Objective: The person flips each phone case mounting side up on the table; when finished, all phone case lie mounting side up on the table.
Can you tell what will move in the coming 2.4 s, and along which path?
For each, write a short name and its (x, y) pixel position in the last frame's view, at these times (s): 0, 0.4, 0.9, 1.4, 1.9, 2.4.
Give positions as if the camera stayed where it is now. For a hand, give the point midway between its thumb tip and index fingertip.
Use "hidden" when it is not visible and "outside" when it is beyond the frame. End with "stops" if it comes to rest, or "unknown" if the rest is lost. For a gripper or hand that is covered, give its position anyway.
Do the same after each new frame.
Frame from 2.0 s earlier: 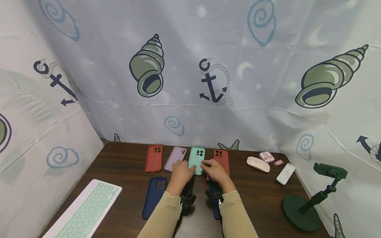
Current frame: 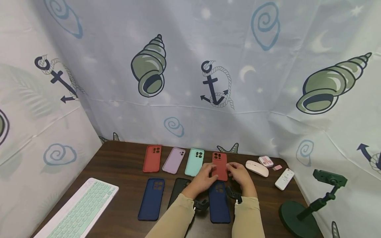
red phone case: (219, 166) (220, 165) (219, 162) (217, 160) stops
right hand: (222, 164) (223, 162) (220, 160) (214, 159) (216, 163) (213, 166)

